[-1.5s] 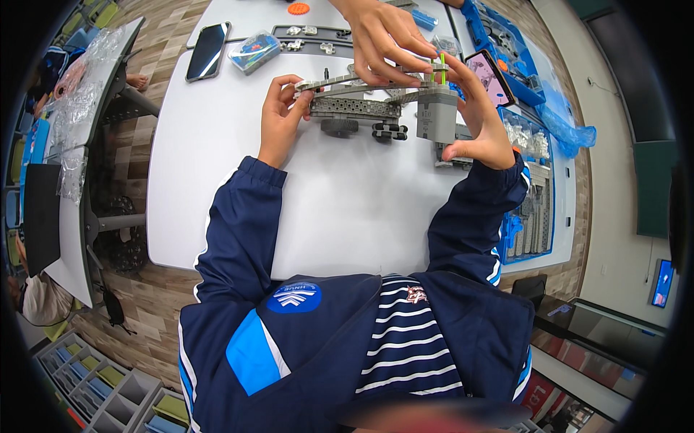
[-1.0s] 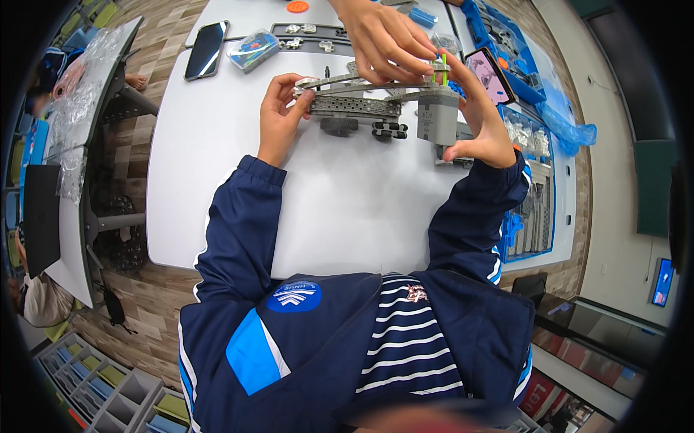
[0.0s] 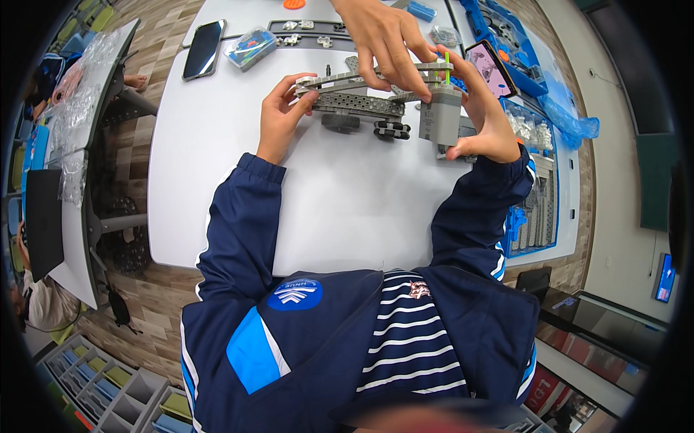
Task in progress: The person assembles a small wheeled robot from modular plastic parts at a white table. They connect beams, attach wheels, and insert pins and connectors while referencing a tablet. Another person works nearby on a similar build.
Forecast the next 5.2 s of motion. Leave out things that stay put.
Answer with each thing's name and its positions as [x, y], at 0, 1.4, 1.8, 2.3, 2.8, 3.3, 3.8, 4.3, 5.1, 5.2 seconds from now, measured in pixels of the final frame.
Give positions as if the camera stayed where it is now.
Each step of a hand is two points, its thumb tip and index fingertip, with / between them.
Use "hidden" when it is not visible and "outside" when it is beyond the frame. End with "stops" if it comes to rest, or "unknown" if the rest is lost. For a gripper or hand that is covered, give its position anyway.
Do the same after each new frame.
gray wheeled robot assembly with beams and motor: [378, 103] [375, 104] [374, 99] [374, 97] [378, 96] [377, 94] [377, 94] [377, 95] [386, 37] [383, 30]
left hand: [318, 94]/[316, 78] [332, 108]/[318, 80] [337, 108]/[317, 78] [329, 92]/[318, 73] [320, 87]/[320, 69] [317, 85]/[320, 70] [319, 90]/[319, 79] [330, 115]/[320, 78] [339, 51]/[333, 29] [338, 44]/[331, 25]
right hand: [443, 163]/[443, 50] [441, 139]/[451, 60] [449, 139]/[440, 66] [443, 128]/[434, 66] [439, 122]/[437, 60] [441, 122]/[437, 57] [442, 123]/[436, 59] [442, 117]/[434, 54] [444, 36]/outside [443, 32]/outside

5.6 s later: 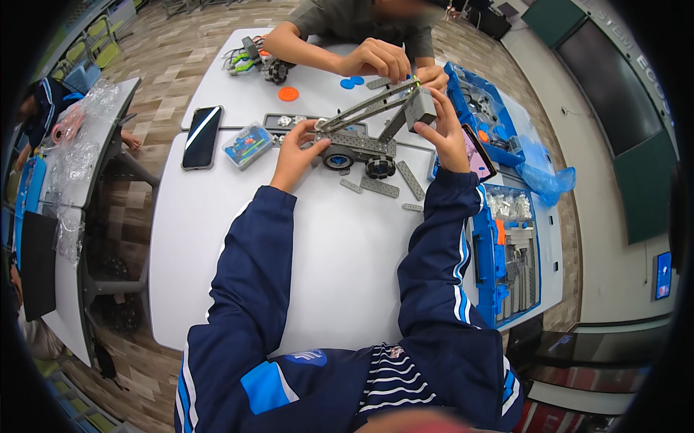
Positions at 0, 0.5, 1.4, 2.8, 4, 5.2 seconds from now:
gray wheeled robot assembly with beams and motor: [371, 137] [368, 135] [362, 126] stops
left hand: [328, 140]/[322, 125] [316, 128]/[317, 120] [309, 120]/[310, 112] stops

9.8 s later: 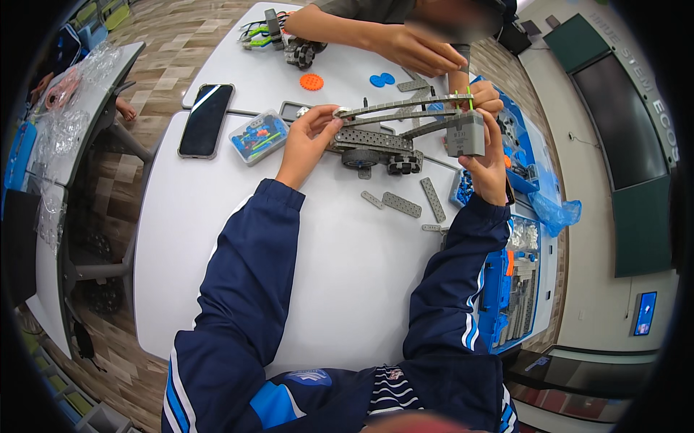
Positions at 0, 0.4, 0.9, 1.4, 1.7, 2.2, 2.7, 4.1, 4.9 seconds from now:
gray wheeled robot assembly with beams and motor: [390, 134] [391, 134] [391, 134] [391, 135] [391, 134] [391, 136] [394, 135] [384, 101] [366, 114]
right hand: [457, 161]/[475, 109] [457, 160]/[475, 108] [457, 159]/[475, 108] [457, 160]/[475, 108] [459, 160]/[476, 108] [459, 158]/[475, 107] [460, 157]/[478, 106] [409, 163]/[435, 148] [370, 179]/[409, 149]

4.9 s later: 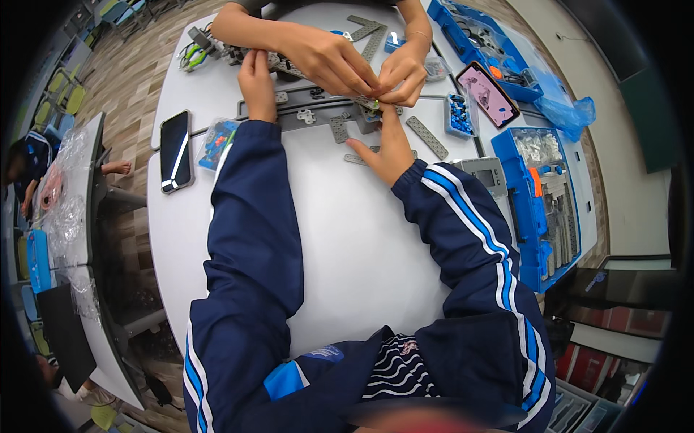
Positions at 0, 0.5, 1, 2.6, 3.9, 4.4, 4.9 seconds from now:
gray wheeled robot assembly with beams and motor: [320, 78] [334, 61] [341, 54] [319, 65] [324, 62] [321, 62] [328, 70]
small blue connector: hidden hidden hidden hidden [343, 88] [345, 86] [373, 86]
left hand: [262, 58]/[268, 50] [362, 122]/[345, 107] [376, 125]/[350, 98] [355, 106]/[356, 112] [336, 79]/[341, 84] [331, 79]/[341, 84] [345, 86]/[356, 92]
right hand: [349, 140]/[378, 94] [410, 97]/[406, 85] [378, 91]/[371, 74] [380, 108]/[381, 94] [358, 88]/[358, 78] [346, 89]/[349, 80] [380, 90]/[370, 78]

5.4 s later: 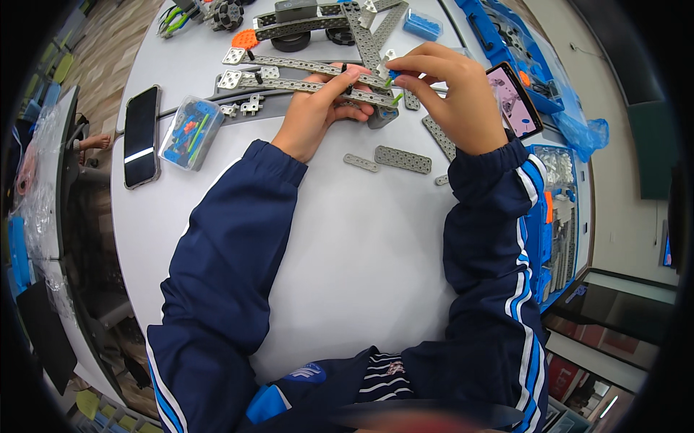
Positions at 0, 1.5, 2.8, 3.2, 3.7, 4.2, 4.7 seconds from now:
small blue connector: [394, 76] [395, 74] [392, 97] [388, 98] [391, 98] stops
left hand: [351, 71]/[368, 72] [352, 69]/[371, 75] [381, 93]/[373, 96] [380, 91]/[375, 97] [382, 91]/[377, 101] [386, 92]/[379, 95] [387, 92]/[380, 95]
right hand: [402, 79]/[392, 64] [400, 79]/[397, 65] [396, 107]/[391, 92] [398, 96]/[397, 97] [398, 91]/[389, 105] [402, 90]/[391, 106] [405, 92]/[393, 107]

